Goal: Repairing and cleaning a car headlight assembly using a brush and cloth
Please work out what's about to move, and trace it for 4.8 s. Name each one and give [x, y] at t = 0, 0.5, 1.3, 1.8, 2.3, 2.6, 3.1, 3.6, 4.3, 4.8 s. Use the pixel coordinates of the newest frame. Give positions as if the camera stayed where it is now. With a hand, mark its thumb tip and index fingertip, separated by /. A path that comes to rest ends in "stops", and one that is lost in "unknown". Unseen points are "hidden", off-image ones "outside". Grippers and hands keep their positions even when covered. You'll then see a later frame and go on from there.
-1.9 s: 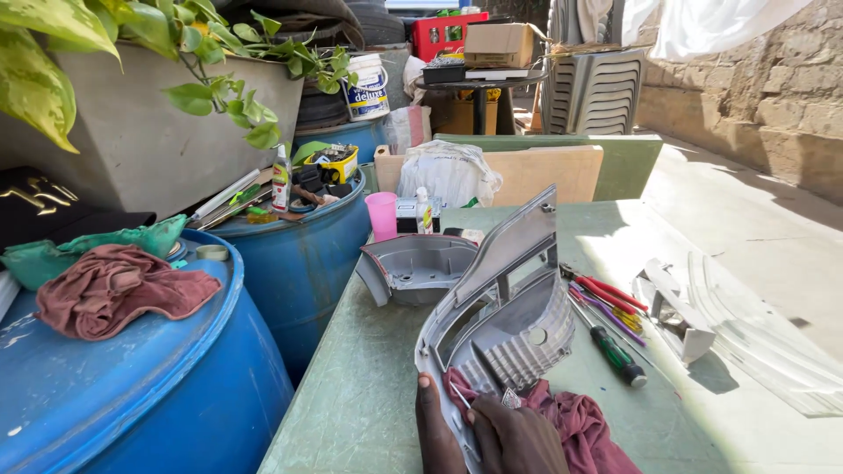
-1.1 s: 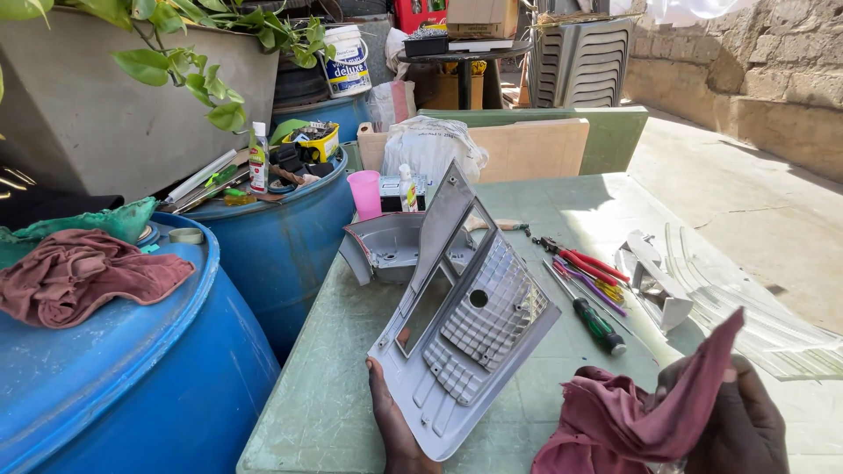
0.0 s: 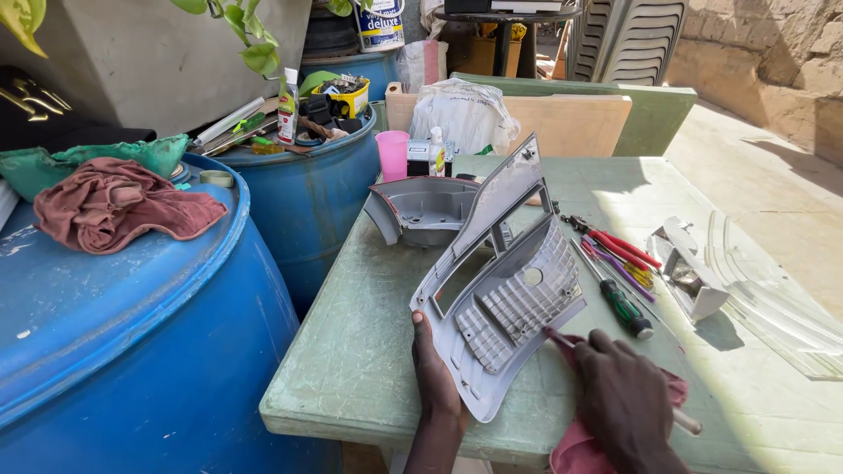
chrome headlight reflector: [498, 283] [499, 282] [499, 283] [501, 282] [507, 279] [517, 287] [515, 284] [520, 285] [516, 297] [510, 292]
maroon cloth: [586, 428] [595, 441] [618, 442] [616, 433] [541, 417] [516, 423] [511, 418] [502, 417] [502, 395] [488, 395]
thin clear-handled screwdriver: [619, 379] [633, 377] [653, 364] [589, 347] [515, 380] [505, 394] [501, 392] [492, 386] [502, 375] [486, 372]
left hand: [414, 315]/[439, 287] [413, 313]/[440, 285] [415, 318]/[437, 291] [416, 317]/[441, 294] [421, 317]/[437, 297] [427, 317]/[446, 297] [424, 316]/[456, 292] [424, 318]/[448, 301] [440, 317]/[470, 306] [418, 338]/[441, 312]
right hand: [578, 359]/[585, 364] [579, 355]/[585, 356] [596, 351]/[603, 354] [600, 353]/[601, 355] [537, 391]/[528, 390] [521, 406]/[516, 410] [518, 404]/[515, 411] [506, 400]/[503, 407] [514, 380]/[520, 394] [493, 390]/[497, 385]

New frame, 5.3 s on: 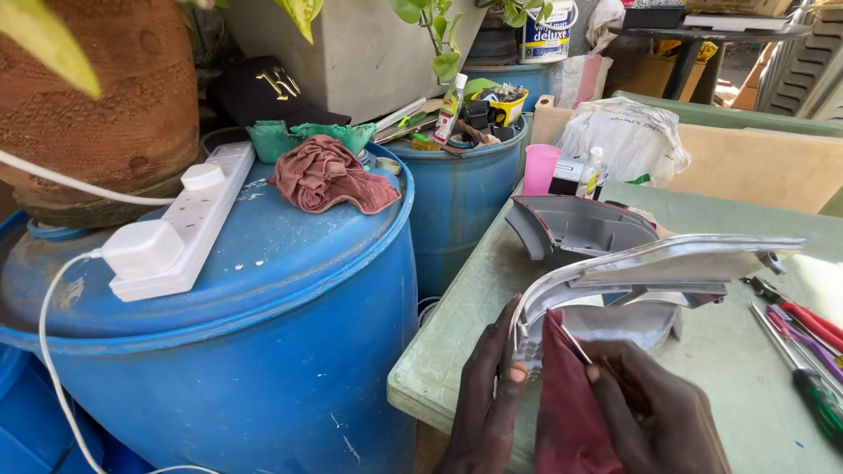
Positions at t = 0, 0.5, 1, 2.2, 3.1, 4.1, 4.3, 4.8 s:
chrome headlight reflector: [626, 296] [618, 311] [651, 345] [646, 344] [633, 341] [647, 320] [644, 319] [658, 315]
maroon cloth: [569, 408] [552, 418] [655, 443] [746, 461] [621, 344] [615, 385] [615, 391] [598, 376]
thin clear-handled screwdriver: [584, 357] [549, 366] [597, 357] [650, 327] hidden [607, 336] [605, 335] hidden
left hand: [515, 363]/[519, 296] [495, 372]/[507, 305] [547, 393]/[558, 314] [579, 383]/[566, 315] [587, 405]/[578, 317] [547, 388]/[547, 314] stops
right hand: [593, 375]/[578, 359] [568, 385]/[553, 380] [651, 401]/[595, 355] [704, 365]/[650, 327] [645, 368]/[624, 347] [629, 355]/[608, 340] [629, 350]/[628, 351] [629, 349]/[624, 354]

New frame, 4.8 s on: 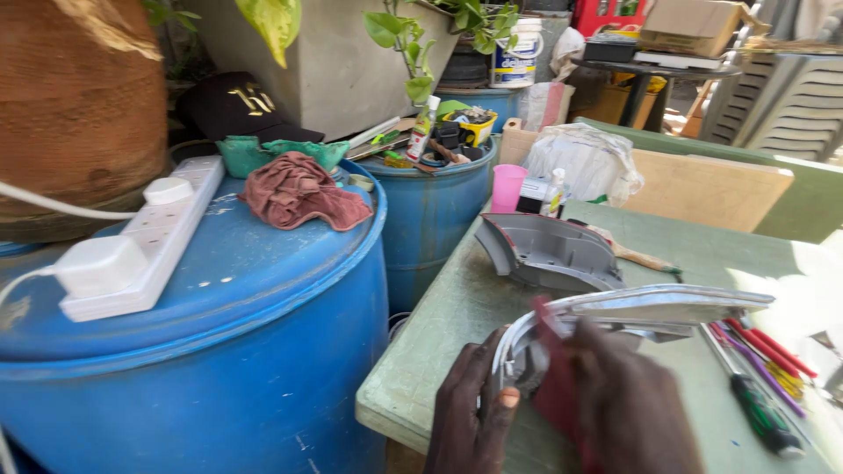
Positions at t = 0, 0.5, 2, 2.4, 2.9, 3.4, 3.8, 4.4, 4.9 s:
chrome headlight reflector: [606, 323] [606, 341] [603, 340] [597, 329] [601, 324] [576, 319] [584, 321] [517, 343] [549, 336]
maroon cloth: [557, 382] [627, 397] [636, 425] [654, 426] [617, 417] [597, 433] [584, 427] [600, 444] [583, 459]
thin clear-handled screwdriver: hidden hidden [648, 349] [718, 410] [532, 396] [603, 360] [529, 420] [664, 451] [639, 402]
left hand: [507, 389]/[508, 325] [536, 407]/[525, 333] [531, 410]/[523, 336] [508, 393]/[505, 329] [499, 399]/[498, 333] [483, 384]/[487, 327] [481, 375]/[484, 325] [410, 332]/[455, 315] [452, 344]/[463, 319]
right hand: [584, 356]/[580, 360] [678, 351]/[670, 354] [655, 371]/[644, 363] [692, 377]/[668, 361] [559, 420]/[532, 377] [598, 395]/[580, 350] [544, 445]/[506, 400] [646, 403]/[614, 380] [605, 387]/[607, 387]

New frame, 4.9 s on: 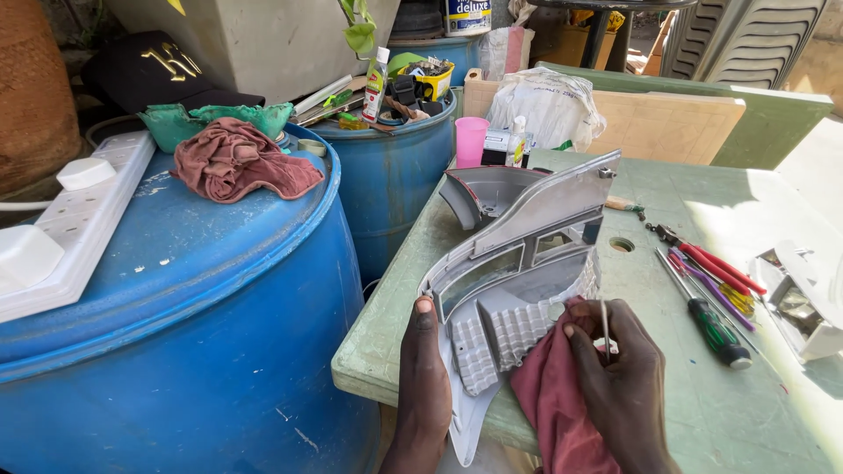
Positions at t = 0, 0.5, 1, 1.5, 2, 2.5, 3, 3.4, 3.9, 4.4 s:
chrome headlight reflector: [516, 283] [536, 286] [565, 290] [588, 287] [600, 291] [599, 296] [601, 296] [599, 300] [607, 294] [606, 296]
maroon cloth: [556, 395] [554, 405] [559, 407] [561, 429] [568, 428] [557, 425] [573, 425] [560, 417] [575, 410] [559, 412]
thin clear-handled screwdriver: [606, 336] [585, 356] [610, 421] [614, 382] [643, 385] [626, 391] [654, 399] [650, 406] [657, 408] [611, 393]
left hand: [419, 301]/[432, 276] [447, 308]/[469, 281] [469, 333]/[483, 295] [485, 328]/[499, 284] [496, 333]/[504, 288] [500, 340]/[501, 288] [499, 341]/[500, 293] [498, 341]/[499, 292] [505, 344]/[505, 293] [505, 344]/[505, 293]
right hand: [573, 326]/[576, 325] [571, 346]/[569, 326] [588, 354]/[585, 336] [620, 387]/[591, 344] [598, 370]/[600, 348] [582, 387]/[609, 347] [598, 387]/[605, 348] [597, 395]/[608, 348] [604, 398]/[612, 353] [596, 399]/[608, 344]

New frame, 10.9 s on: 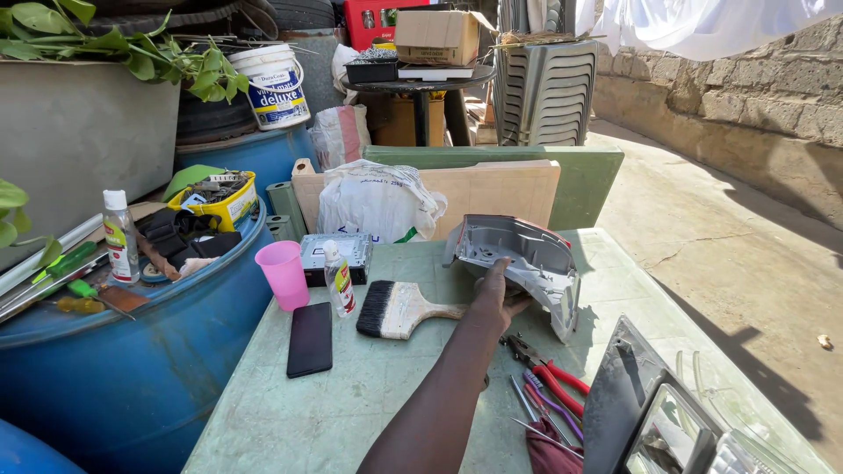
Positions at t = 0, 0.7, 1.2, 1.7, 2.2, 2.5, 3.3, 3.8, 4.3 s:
chrome headlight reflector: hidden [594, 390] [409, 431] [393, 466] [397, 470] [370, 435] [400, 438] stops
left hand: [508, 259]/[506, 268] [433, 440]/[456, 407] [292, 408]/[362, 389] [318, 415]/[345, 414] [301, 422]/[333, 403] [273, 426]/[308, 404] [311, 412]/[361, 402] [309, 411]/[334, 398] [327, 426]/[322, 394]

